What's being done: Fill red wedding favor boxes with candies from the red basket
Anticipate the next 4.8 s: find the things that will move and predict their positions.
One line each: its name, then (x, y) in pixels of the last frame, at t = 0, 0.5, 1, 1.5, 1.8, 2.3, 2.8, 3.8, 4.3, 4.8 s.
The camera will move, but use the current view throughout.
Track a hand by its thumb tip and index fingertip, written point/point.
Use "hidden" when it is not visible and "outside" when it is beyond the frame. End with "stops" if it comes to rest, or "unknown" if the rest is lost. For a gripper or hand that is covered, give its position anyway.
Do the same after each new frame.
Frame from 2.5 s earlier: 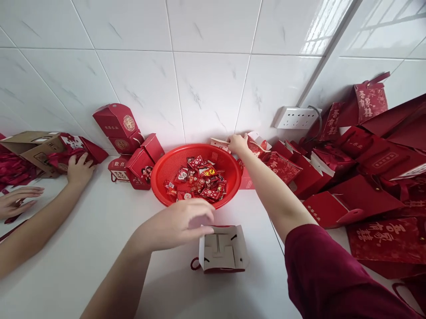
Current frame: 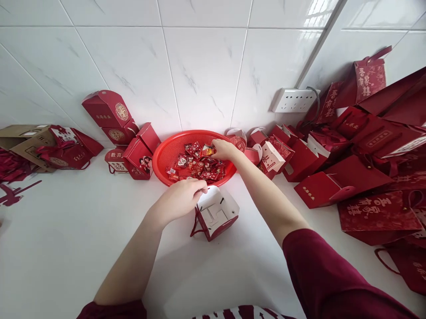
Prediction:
large red bride-and-groom candy packet: (211, 152) (206, 173) (220, 187) (223, 204) (224, 205) (221, 197) (212, 199) (223, 174) (219, 171) (206, 160)
left hand: (202, 190)/(201, 198) (209, 174)/(208, 175) (214, 183)/(215, 178) (221, 196)/(212, 201) (222, 199)/(207, 204) (220, 195)/(202, 203) (212, 185)/(202, 200) (213, 189)/(204, 199) (209, 186)/(196, 200) (200, 171)/(195, 186)
right hand: (209, 157)/(211, 149) (211, 181)/(209, 152) (220, 171)/(229, 179) (217, 190)/(232, 191) (219, 193)/(234, 193) (227, 192)/(233, 196) (225, 193)/(231, 199) (234, 159)/(244, 174) (234, 159)/(240, 176) (213, 178)/(220, 187)

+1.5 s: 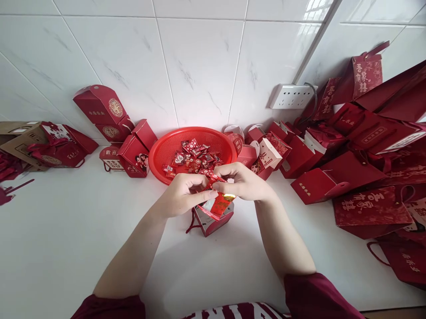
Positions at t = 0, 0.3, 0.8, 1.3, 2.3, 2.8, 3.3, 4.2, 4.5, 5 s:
large red bride-and-groom candy packet: (218, 201) (219, 202) (215, 194) (206, 196) (217, 170) (213, 166) (200, 156) (197, 153) (198, 150) (202, 149)
left hand: (217, 193)/(208, 198) (219, 196)/(204, 201) (216, 192)/(199, 201) (209, 182)/(199, 197) (209, 186)/(200, 196) (205, 183)/(192, 197) (196, 168)/(192, 183) (201, 171)/(202, 183) (201, 170)/(205, 179) (199, 168)/(198, 170)
right hand: (213, 187)/(229, 188) (215, 190)/(230, 190) (223, 189)/(229, 192) (221, 189)/(228, 195) (231, 155)/(241, 171) (231, 155)/(236, 172) (209, 174)/(216, 184) (206, 170)/(208, 180) (210, 169)/(210, 179) (210, 165)/(208, 171)

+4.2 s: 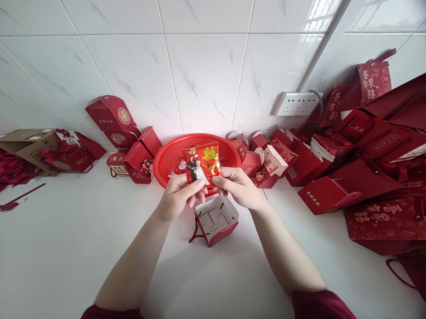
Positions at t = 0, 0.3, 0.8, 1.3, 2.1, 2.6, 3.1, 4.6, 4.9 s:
large red bride-and-groom candy packet: (202, 165) (205, 162) (209, 160) (211, 162) (212, 162) (209, 162) (209, 164) (199, 166) (207, 169)
left hand: (205, 180)/(206, 192) (206, 179)/(209, 188) (204, 177)/(203, 179) (205, 178)/(203, 184) (201, 174)/(192, 193) (201, 175)/(203, 180) (203, 177)/(197, 187) (203, 176)/(200, 177) (201, 173)/(196, 188)
right hand: (211, 179)/(213, 189) (215, 178)/(215, 188) (215, 174)/(213, 180) (211, 178)/(209, 178) (212, 177)/(211, 178) (209, 177)/(204, 174) (208, 176)/(206, 178) (212, 173)/(217, 178) (217, 170)/(225, 175)

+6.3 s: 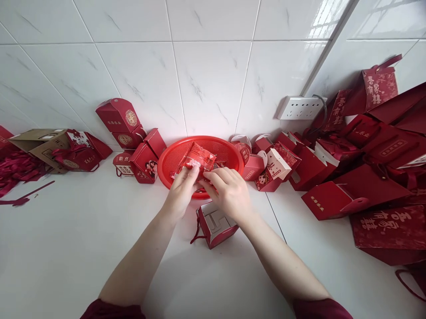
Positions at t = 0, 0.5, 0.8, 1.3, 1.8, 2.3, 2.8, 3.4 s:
large red bride-and-groom candy packet: (199, 160) (205, 170) (205, 168) (210, 172) (209, 172) (213, 182) (212, 181) (213, 175)
left hand: (201, 167)/(209, 165) (198, 169)/(208, 176) (198, 170)/(200, 183) (206, 176)/(213, 172) (209, 179)/(213, 171) (210, 186)/(215, 178) (203, 175)/(187, 191) (207, 178)/(204, 182)
right hand: (210, 178)/(208, 178) (222, 163)/(221, 173) (221, 164)/(220, 176) (219, 169)/(222, 174) (218, 170)/(220, 176) (222, 174)/(222, 178) (219, 175)/(222, 180) (221, 170)/(223, 171)

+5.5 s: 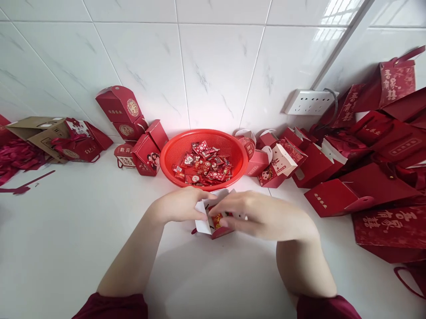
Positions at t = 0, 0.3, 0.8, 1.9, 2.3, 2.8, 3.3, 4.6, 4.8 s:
open red favor box with rope handles: (217, 215) (233, 212) (232, 229) (230, 210) (230, 210) (230, 210) (230, 209) (237, 215) (239, 214)
red candy with white polka dots: hidden hidden (214, 170) (212, 167) (215, 169) (223, 166) (234, 201) hidden hidden
left hand: (206, 217)/(213, 212) (231, 214)/(225, 212) (237, 252)/(244, 248) (208, 167)/(208, 168) (210, 169)/(211, 170) (217, 180)/(215, 178) (214, 201)/(220, 199) (236, 232)/(240, 201) (237, 232)/(239, 201)
right hand: (223, 216)/(217, 224) (214, 172)/(211, 179) (209, 178)/(210, 174) (212, 178)/(208, 155) (223, 164)/(220, 165) (237, 154)/(232, 160) (238, 190)/(235, 193) (227, 176)/(213, 157) (225, 158)/(218, 153)

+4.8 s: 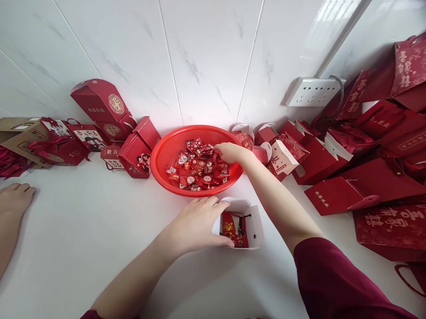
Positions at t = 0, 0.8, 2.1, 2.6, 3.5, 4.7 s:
open red favor box with rope handles: (237, 223) (225, 217) (231, 225) (228, 219) (219, 224) (221, 228)
small red and gold candy: hidden (217, 156) (228, 193) (234, 174) hidden hidden
orange-red snack packet with white lettering: hidden hidden hidden hidden (217, 172) (219, 193)
left hand: (236, 245)/(236, 208) (215, 222)/(214, 215) (230, 208)/(228, 220) (217, 218)/(204, 231) (213, 223)/(197, 238) (211, 194)/(214, 211)
right hand: (221, 157)/(213, 152) (222, 159)/(215, 154) (231, 179)/(224, 171) (242, 173)/(234, 164) (220, 179)/(221, 178) (233, 186)/(240, 203)

